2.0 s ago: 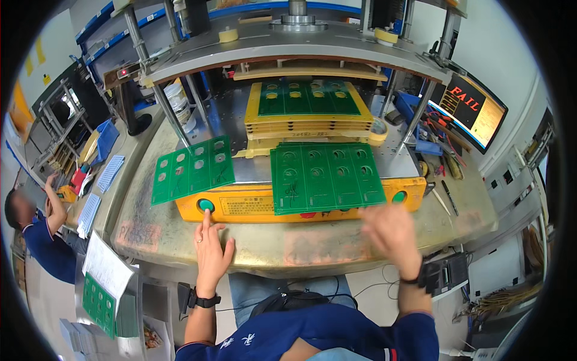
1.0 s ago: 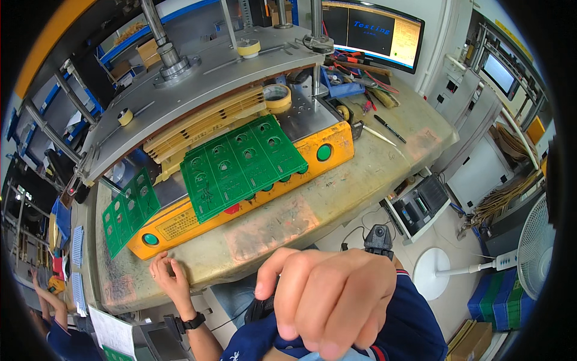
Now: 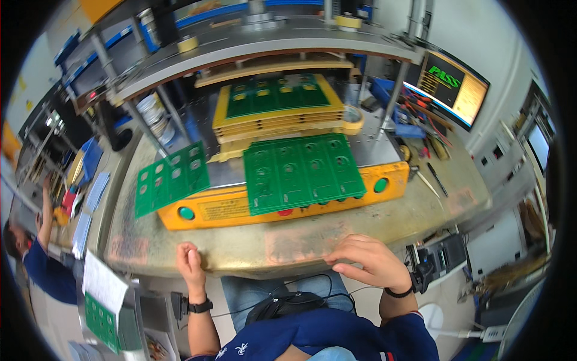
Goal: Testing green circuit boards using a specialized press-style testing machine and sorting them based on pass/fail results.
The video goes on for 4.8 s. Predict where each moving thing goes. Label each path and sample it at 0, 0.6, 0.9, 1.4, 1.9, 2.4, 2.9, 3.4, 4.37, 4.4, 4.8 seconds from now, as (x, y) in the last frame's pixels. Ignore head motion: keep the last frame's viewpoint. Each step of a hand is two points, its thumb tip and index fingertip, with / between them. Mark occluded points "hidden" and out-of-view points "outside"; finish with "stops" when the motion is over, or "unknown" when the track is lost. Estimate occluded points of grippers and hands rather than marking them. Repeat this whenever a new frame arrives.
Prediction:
green circuit board panel: (276, 95) (276, 95) (273, 96) (262, 120) (229, 168) (241, 260) (210, 217) (168, 178) (134, 216) stops
green circuit board panel: (171, 178) (171, 178) (171, 178) (171, 178) (171, 178) (171, 178) (171, 178) (156, 193) (132, 220) (129, 225) hidden
left hand: (191, 249)/(194, 249) (185, 201)/(189, 196) (219, 122)/(215, 115) (205, 156)/(204, 149) (185, 239)/(180, 230) (174, 242)/(163, 237) (159, 259)/(170, 258) (125, 202)/(126, 213) (110, 250)/(111, 251) (110, 252)/(109, 254) (198, 252)/(196, 243)
right hand: (335, 273)/(331, 262) (367, 154)/(364, 144) (335, 104)/(333, 91) (340, 133)/(335, 125) (314, 190)/(318, 160) (301, 221)/(309, 215) (284, 241)/(280, 211) (306, 236)/(297, 215) (335, 200)/(330, 163) (335, 201)/(329, 164) (347, 200)/(336, 173)

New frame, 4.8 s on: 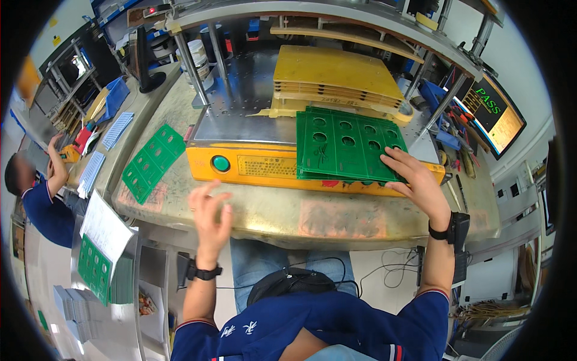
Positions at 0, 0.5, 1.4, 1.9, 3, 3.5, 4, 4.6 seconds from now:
green circuit board panel: (350, 144) (351, 80) (333, 61) (332, 61) (335, 63) (371, 68) stops
left hand: (227, 206)/(227, 196) (252, 212)/(246, 218) (253, 211)/(248, 215) (253, 211)/(248, 216) (252, 208)/(248, 213) (241, 201)/(235, 192) (233, 197)/(228, 189) (232, 196)/(226, 203)
right hand: (390, 186)/(386, 158) (399, 115)/(395, 94) (367, 84)/(364, 68) (368, 87)/(365, 71) (371, 88)/(365, 74) (356, 230)/(356, 225) (344, 225)/(344, 223) (342, 226)/(342, 225)

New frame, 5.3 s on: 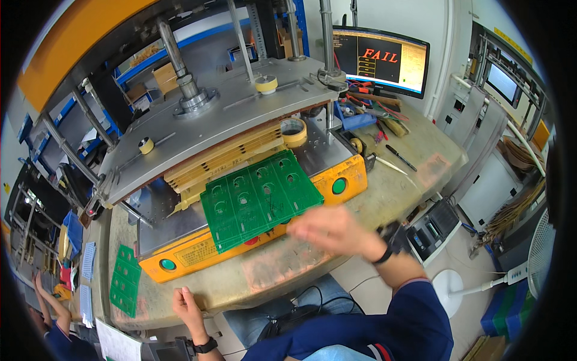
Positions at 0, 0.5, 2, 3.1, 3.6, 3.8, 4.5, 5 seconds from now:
green circuit board panel: (198, 150) (198, 150) (109, 327) (132, 293) stops
left hand: (185, 288)/(190, 300) (172, 294)/(173, 295) (107, 340)/(102, 332) (259, 342)/(263, 334) (279, 327)/(280, 313) (240, 325)/(244, 320) (274, 358)/(266, 351) (226, 346)/(226, 345)
right hand: (299, 235)/(293, 231) (296, 182)/(285, 169) (263, 229)/(244, 216) (330, 322)/(312, 305) (309, 313)/(293, 313) (292, 312)/(273, 303) (283, 329)/(278, 325) (320, 331)/(310, 333)

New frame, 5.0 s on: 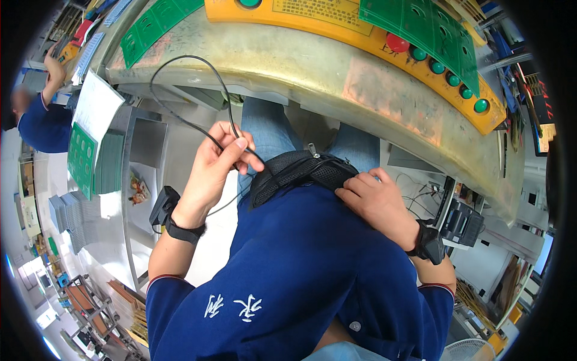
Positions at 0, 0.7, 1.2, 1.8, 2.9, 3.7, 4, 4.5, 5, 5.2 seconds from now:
left hand: (241, 139)/(241, 138) (259, 129)/(257, 124) (205, 110)/(209, 108) (221, 175)/(212, 160) (270, 169)/(279, 138) (285, 109)/(298, 128) (329, 60)/(354, 67) (293, 200)/(296, 178) (289, 182)/(290, 172) (291, 184)/(289, 176)
right hand: (352, 202)/(342, 195) (321, 172)/(318, 157) (340, 161)/(333, 132) (416, 135)/(398, 122) (377, 193)/(375, 179) (350, 137)/(339, 116) (342, 153)/(319, 110) (380, 203)/(365, 189) (355, 213)/(338, 199) (347, 214)/(329, 203)

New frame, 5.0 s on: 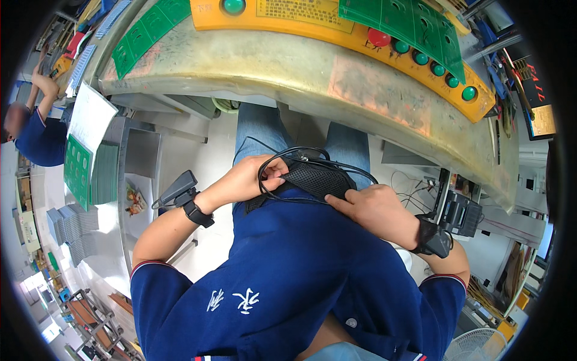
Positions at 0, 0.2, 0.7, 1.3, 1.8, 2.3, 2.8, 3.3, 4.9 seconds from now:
left hand: (282, 183)/(283, 174) (284, 185)/(282, 177) (257, 191)/(269, 194) (277, 202)/(284, 193) (269, 210)/(275, 202) (265, 167)/(271, 159) (283, 211)/(285, 201) (277, 207)/(270, 185) (276, 206)/(270, 190)
right hand: (349, 210)/(331, 198) (342, 212)/(323, 202) (342, 213)/(328, 206) (370, 189)/(374, 186) (356, 168)/(349, 169) (351, 187)/(347, 175) (350, 207)/(346, 196) (332, 165)/(333, 174) (308, 184)/(294, 166)

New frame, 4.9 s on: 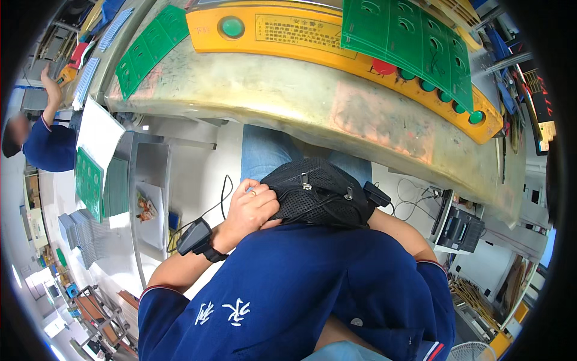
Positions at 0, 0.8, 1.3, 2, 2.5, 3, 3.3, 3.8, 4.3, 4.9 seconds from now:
green circuit board panel: (412, 43) (412, 43) (412, 43) (412, 43) (412, 43) (412, 43) (421, 34) (447, 16) outside outside
left hand: (278, 224)/(272, 210) (271, 217)/(262, 211) (256, 230)/(252, 218) (240, 259)/(236, 244) (234, 267)/(239, 261) (232, 109)/(240, 115) (146, 44)/(170, 46) (271, 91)/(265, 99) (277, 94)/(269, 100) (280, 95)/(272, 101)
right hand: (309, 202)/(296, 184) (373, 195)/(367, 191) (369, 239)/(374, 233) (354, 309)/(350, 300) (403, 247)/(396, 250) (448, 101)/(462, 72) (446, 100)/(453, 68) (494, 110)/(498, 80) outside outside

